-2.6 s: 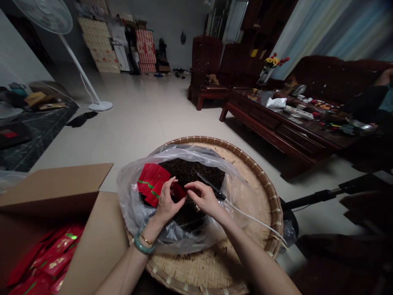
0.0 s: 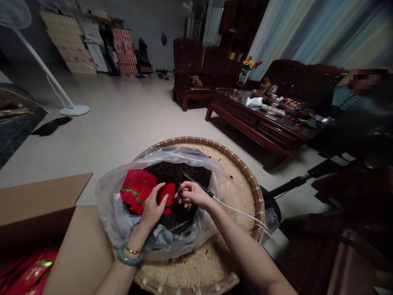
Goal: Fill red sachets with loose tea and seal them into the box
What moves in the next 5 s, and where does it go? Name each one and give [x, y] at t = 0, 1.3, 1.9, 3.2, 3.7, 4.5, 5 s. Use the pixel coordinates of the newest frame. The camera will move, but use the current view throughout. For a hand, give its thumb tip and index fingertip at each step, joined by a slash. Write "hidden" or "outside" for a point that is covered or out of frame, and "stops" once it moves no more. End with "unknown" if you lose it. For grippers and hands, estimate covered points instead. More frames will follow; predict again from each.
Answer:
red tea sachet: [167, 195] [175, 200] [176, 201] [176, 202] [178, 201] [175, 202] [174, 211]
left hand: [166, 195]/[164, 183] [169, 199]/[173, 194] [175, 203]/[177, 204] [174, 201]/[176, 201] [174, 201]/[175, 200] [170, 200]/[171, 200] [172, 198]/[171, 191]
right hand: [180, 196]/[181, 191] [183, 184]/[182, 182] [185, 196]/[179, 192] [184, 197]/[175, 197] [178, 195]/[173, 195] [179, 197]/[176, 195] [174, 195]/[176, 196]

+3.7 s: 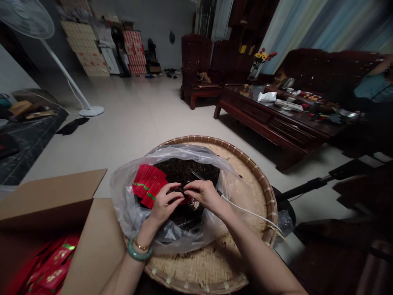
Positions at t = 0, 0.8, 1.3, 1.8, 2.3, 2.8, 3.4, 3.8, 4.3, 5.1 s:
red tea sachet: [185, 198] [183, 198] [182, 207] [175, 198] [180, 204] [173, 196] [179, 204] [177, 199] stops
black handheld heat sealer: [203, 180] [203, 180] [203, 180] [203, 180] [203, 180] [198, 180] [185, 189] [187, 185] stops
left hand: [181, 198]/[183, 197] [178, 196]/[179, 196] [180, 195]/[179, 188] [182, 198]/[180, 193] [188, 214]/[186, 203] [181, 197]/[179, 193] [187, 207]/[184, 203] [186, 203]/[181, 199] stops
right hand: [185, 192]/[181, 191] [187, 194]/[183, 192] [182, 191]/[184, 193] [186, 190]/[187, 185] [183, 187]/[183, 192] [200, 186]/[199, 174] [189, 193]/[183, 187] [191, 189]/[188, 181] stops

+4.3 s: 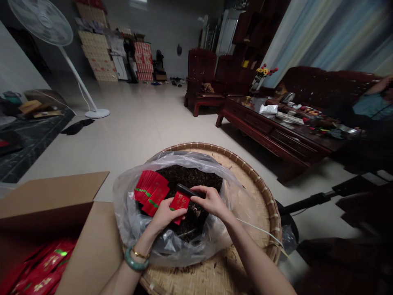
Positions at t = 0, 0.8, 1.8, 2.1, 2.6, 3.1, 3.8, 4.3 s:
red tea sachet: [179, 206] [179, 204] [184, 205] [182, 205] [200, 191] hidden hidden hidden
black handheld heat sealer: [192, 194] [193, 194] [197, 199] [197, 204] [196, 211] [198, 210] [205, 206] [205, 206]
left hand: [189, 210]/[184, 205] [188, 210]/[183, 206] [189, 217]/[185, 211] [189, 215]/[185, 209] [185, 201]/[185, 203] [186, 207]/[185, 205] [178, 196]/[177, 188] [180, 198]/[181, 196]
right hand: [192, 199]/[189, 191] [194, 197]/[191, 190] [195, 186]/[190, 193] [190, 194]/[192, 199] [202, 184]/[206, 190] [163, 197]/[165, 186] [190, 193]/[187, 187] [187, 193]/[183, 182]

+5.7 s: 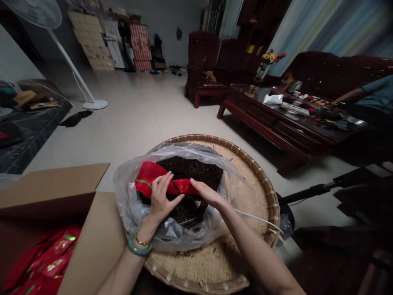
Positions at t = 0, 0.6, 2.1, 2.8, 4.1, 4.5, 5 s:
red tea sachet: [181, 187] [170, 184] [162, 181] [163, 182] [175, 188] stops
handful of loose tea leaves: hidden hidden hidden [184, 191] [185, 180] [179, 178] hidden
left hand: [181, 192]/[173, 174] [173, 186]/[168, 177] [167, 184]/[162, 177] [168, 184]/[161, 177] [177, 193]/[174, 180] stops
right hand: [190, 178]/[179, 188] [184, 197]/[180, 187] [179, 197]/[175, 188] [188, 181]/[179, 184] [189, 188]/[179, 179] [184, 186]/[174, 174] [184, 187]/[175, 180]

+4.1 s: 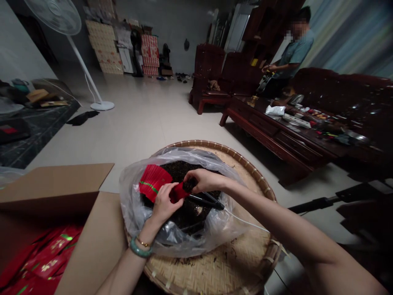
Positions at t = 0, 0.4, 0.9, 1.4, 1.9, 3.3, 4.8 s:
black handheld heat sealer: [206, 201] [206, 201] [206, 201] [206, 201] [206, 201] [206, 201] [209, 183]
left hand: [180, 197]/[178, 184] [181, 197]/[178, 185] [182, 197]/[178, 186] [183, 197]/[178, 187] [183, 198]/[178, 186] [190, 209]/[184, 206] [187, 200]/[183, 195]
right hand: [193, 193]/[184, 184] [188, 190]/[180, 178] [188, 191]/[180, 184] [186, 188]/[182, 188] [182, 197]/[183, 194] [182, 183]/[184, 187] [206, 189]/[203, 179]

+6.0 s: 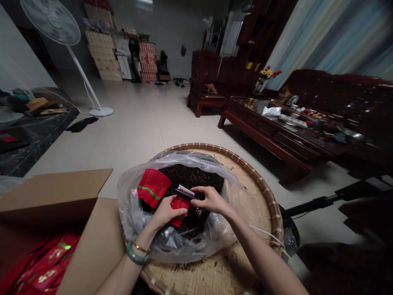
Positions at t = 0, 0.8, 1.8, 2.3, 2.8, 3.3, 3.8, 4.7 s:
red tea sachet: [179, 210] [179, 209] [181, 206] [182, 208] [94, 206] hidden hidden hidden
red tea sachet: hidden hidden hidden hidden hidden hidden [174, 178] [182, 189]
black handheld heat sealer: [192, 195] [192, 195] [202, 195] [201, 196] [198, 198] [196, 200] stops
left hand: [188, 210]/[185, 202] [187, 209]/[184, 205] [188, 212]/[186, 205] [189, 214]/[186, 207] [188, 207]/[186, 201] [186, 208]/[185, 198] [179, 196]/[177, 185] [178, 193]/[181, 192]
right hand: [192, 202]/[188, 193] [193, 200]/[188, 194] [190, 189]/[190, 182] [185, 192]/[188, 200] [162, 180]/[156, 172] [157, 193]/[164, 181] [177, 178]/[177, 175] [188, 188]/[187, 180]

